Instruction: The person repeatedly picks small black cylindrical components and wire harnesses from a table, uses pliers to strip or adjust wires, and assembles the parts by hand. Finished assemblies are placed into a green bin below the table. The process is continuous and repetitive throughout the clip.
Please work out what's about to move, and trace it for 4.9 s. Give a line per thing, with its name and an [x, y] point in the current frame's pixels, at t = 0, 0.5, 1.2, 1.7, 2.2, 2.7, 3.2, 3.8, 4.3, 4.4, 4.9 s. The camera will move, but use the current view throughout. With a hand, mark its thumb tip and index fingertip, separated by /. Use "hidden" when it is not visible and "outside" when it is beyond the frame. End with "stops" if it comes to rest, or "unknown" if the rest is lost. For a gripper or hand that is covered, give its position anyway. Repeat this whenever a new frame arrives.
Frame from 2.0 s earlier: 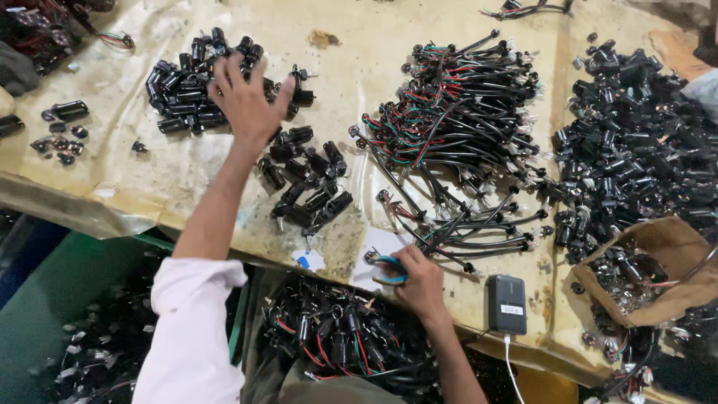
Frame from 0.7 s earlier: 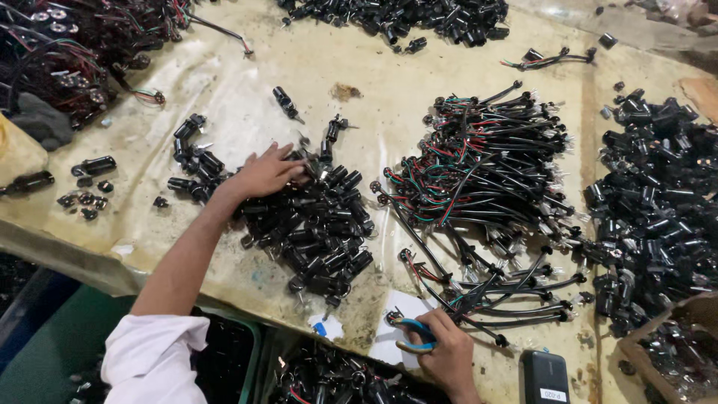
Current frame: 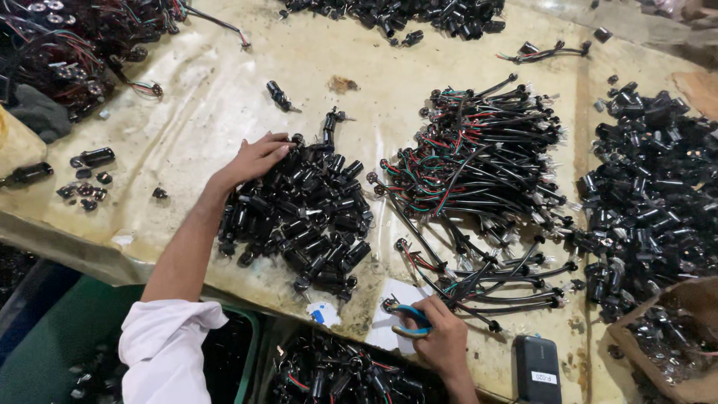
blue-handled pliers: [411, 320] [414, 319] [410, 333] [381, 338] [391, 336] outside outside [475, 331] [534, 259] [545, 274] [378, 321]
heap of black cylindrical components: [294, 213] [300, 210] [279, 222] stops
black cylindrical component: hidden hidden [354, 195] [370, 330] [366, 373] outside outside outside hidden hidden hidden
black wire harness: [458, 292] [467, 292] [446, 302] [428, 295] [432, 294] [411, 352] [415, 380] outside hidden hidden hidden
left hand: [284, 150]/[289, 142] [343, 122]/[324, 105] [357, 204]/[349, 185] [393, 350]/[373, 314] [372, 375]/[378, 373] outside outside outside [362, 329]/[383, 309] [357, 252]/[377, 230] [371, 256]/[364, 236]
right hand: [406, 316]/[412, 310] [414, 319]/[421, 310] [387, 329]/[396, 320] [382, 345]/[387, 324] [386, 347]/[397, 328] outside outside [445, 334]/[449, 332] [496, 244]/[497, 239] [529, 281]/[526, 267] [387, 338]/[385, 307]

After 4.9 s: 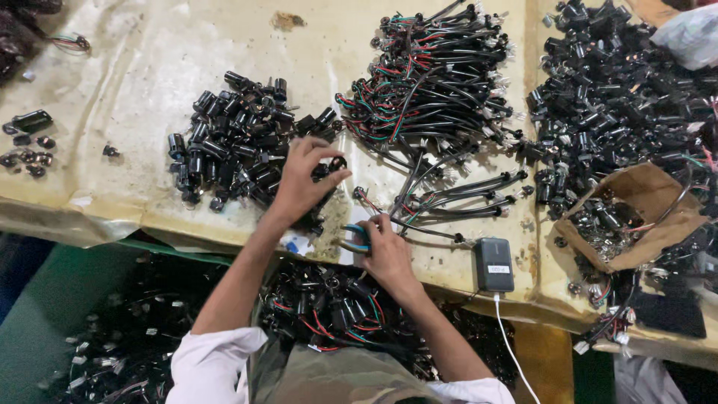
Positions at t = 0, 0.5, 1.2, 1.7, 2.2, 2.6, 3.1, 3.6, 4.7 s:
blue-handled pliers: [359, 238] [390, 227] [404, 302] [463, 305] [446, 275] [369, 206] [362, 255] [360, 253] [387, 292]
black cylindrical component: [330, 167] [347, 224] [360, 303] [368, 321] [370, 319] [334, 335] hidden hidden hidden
black wire harness: [408, 189] [414, 193] [381, 221] [374, 258] [370, 254] [379, 332] hidden hidden hidden
black cylindrical component: hidden hidden hidden hidden hidden hidden [304, 168] [341, 222] [354, 307]
black wire harness: hidden hidden hidden hidden hidden hidden [385, 196] [387, 199] [368, 237]
left hand: [346, 175]/[337, 157] [366, 238]/[352, 210] [374, 326]/[377, 310] [382, 334]/[378, 314] [372, 341]/[374, 319] [334, 356]/[368, 326] [309, 177]/[312, 158] [323, 207]/[356, 212] [368, 323]/[364, 308]
right hand: [369, 252]/[364, 224] [375, 233]/[381, 224] [383, 306]/[391, 293] [469, 333]/[435, 310] [432, 285]/[418, 291] [377, 215]/[379, 198] [360, 263]/[365, 246] [365, 258]/[367, 239] [371, 305]/[370, 287]

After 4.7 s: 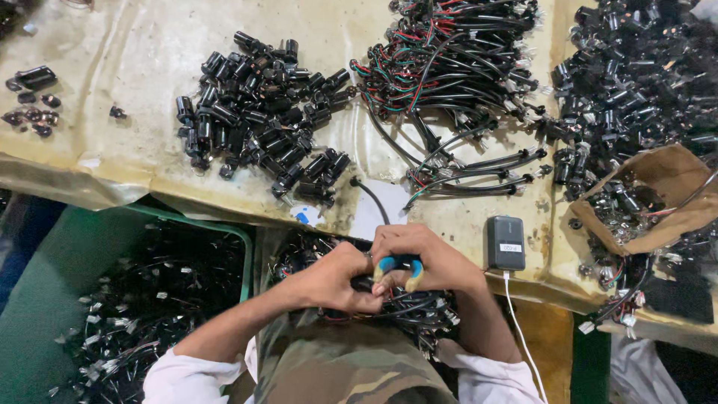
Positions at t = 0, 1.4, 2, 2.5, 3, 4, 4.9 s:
blue-handled pliers: [398, 268] [404, 221] [390, 208] [381, 207] [363, 206] [413, 270] [453, 311]
black cylindrical component: hidden hidden [344, 194] [358, 237] [332, 238] [368, 275] [389, 303]
black wire harness: hidden hidden [445, 183] [430, 183] [416, 181] [381, 248] [404, 228]
left hand: [376, 298]/[372, 283] [358, 199]/[355, 176] [360, 211]/[345, 189] [360, 243]/[368, 241] [351, 245]/[347, 221] [378, 296]/[385, 279] [405, 317]/[394, 300]
right hand: [381, 281]/[381, 262] [398, 213]/[401, 200] [389, 220]/[400, 198] [377, 221]/[380, 202] [367, 215]/[369, 196] [393, 275]/[401, 266] [437, 323]/[427, 316]

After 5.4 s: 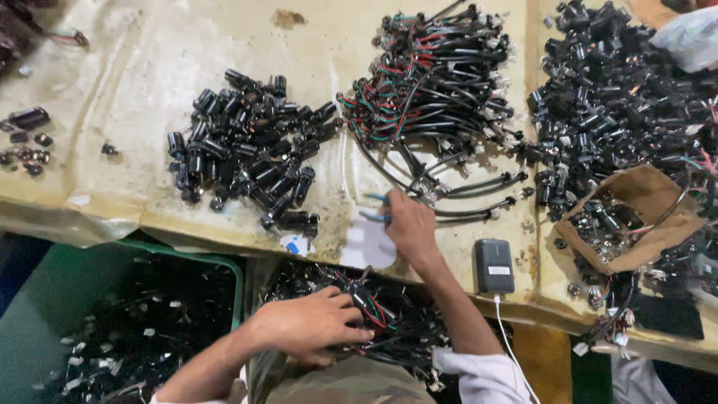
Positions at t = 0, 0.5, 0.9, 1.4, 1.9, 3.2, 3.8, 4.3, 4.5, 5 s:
blue-handled pliers: [379, 209] [383, 231] [472, 260] [372, 247] [381, 248] [390, 282] [467, 313] [476, 265] [419, 217] [411, 214]
black cylindrical component: hidden [327, 109] [328, 138] [338, 170] [355, 246] [356, 301] [382, 335] [338, 341] [356, 326] hidden
black wire harness: hidden hidden [460, 212] [407, 198] [397, 194] [353, 246] [377, 268] [399, 347] [405, 335] hidden
left hand: [336, 358]/[370, 335] [343, 114]/[332, 87] [334, 145]/[330, 130] [347, 185]/[339, 163] [360, 262]/[369, 243] [369, 314]/[371, 299] [399, 360]/[383, 341] [343, 361]/[375, 339] [344, 366]/[378, 330] [328, 180]/[324, 149]
right hand: [388, 209]/[388, 203] [390, 246]/[394, 220] [434, 248]/[436, 243] [369, 254]/[376, 234] [374, 253]/[382, 238] [364, 302]/[373, 281] [474, 329]/[439, 333] [434, 245]/[454, 245] [430, 211]/[423, 195] [422, 215]/[414, 204]

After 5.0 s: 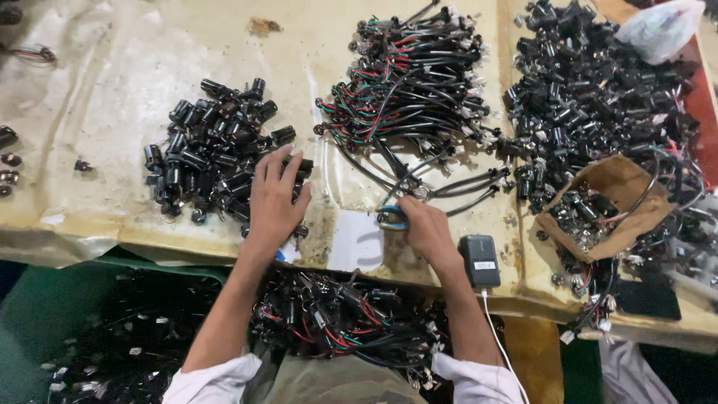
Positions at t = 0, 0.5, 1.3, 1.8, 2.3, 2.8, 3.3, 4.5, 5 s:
blue-handled pliers: [393, 217] [377, 227] [355, 252] [379, 298] [423, 293] [400, 288] [448, 329] [402, 235] [401, 213]
black cylindrical component: [294, 168] [328, 164] [340, 277] [341, 300] [347, 301] [349, 299] [377, 337] hidden hidden
black wire harness: hidden [423, 189] [401, 207] [386, 233] [388, 234] [380, 237] [393, 266] [376, 307] [376, 307]
bundle of black wire harnesses: [406, 84] [406, 84] [406, 84] [406, 84] [406, 84] [406, 84] [406, 84] [424, 87] [411, 109]
left hand: [307, 189]/[301, 159] [330, 177]/[327, 155] [352, 292]/[352, 272] [353, 316]/[354, 293] [365, 321]/[366, 309] [363, 308]/[362, 290] [394, 347]/[382, 330] [417, 146]/[421, 74] [415, 168]/[418, 160]
right hand: [403, 217]/[395, 206] [376, 230]/[378, 219] [358, 265]/[360, 243] [358, 309]/[370, 296] [377, 304]/[387, 292] [367, 299]/[378, 286] [440, 352]/[419, 342] [393, 230]/[397, 220] [396, 215]/[406, 195]

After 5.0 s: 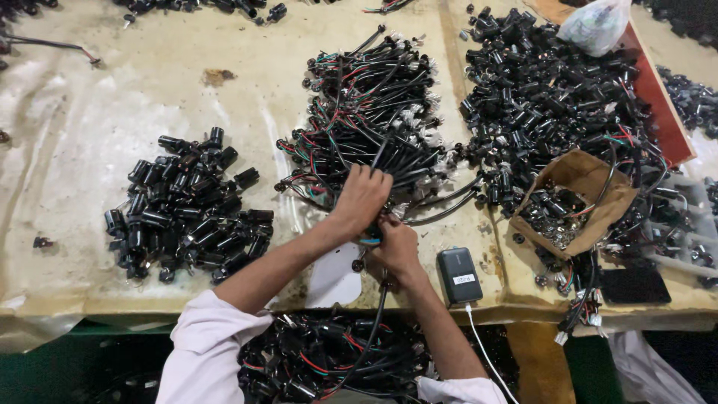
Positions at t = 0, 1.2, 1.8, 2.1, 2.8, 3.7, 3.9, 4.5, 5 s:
blue-handled pliers: [370, 237] [376, 219] [329, 247] [310, 227] [312, 291] [345, 344] [349, 327] [341, 347] [399, 336]
bundle of black wire harnesses: [365, 135] [355, 148] stops
black cylindrical component: hidden hidden [262, 195] [258, 231] [260, 310] [318, 359] [313, 344] [307, 369] [336, 376]
black wire harness: hidden hidden hidden hidden [352, 226] [336, 268] [334, 265] [316, 277] [313, 305]
left hand: [377, 191]/[379, 182] [302, 145]/[274, 115] [269, 206]/[261, 190] [272, 239]/[255, 214] [252, 316]/[273, 303] [327, 378]/[324, 359] [327, 367]/[326, 346] [320, 391]/[322, 365] [344, 387]/[334, 368]
right hand: [366, 240]/[372, 219] [378, 227]/[382, 212] [326, 240]/[328, 230] [311, 232]/[313, 217] [314, 295]/[318, 275] [333, 353]/[330, 339] [323, 354]/[329, 338] [325, 374]/[325, 350] [432, 353]/[386, 347]

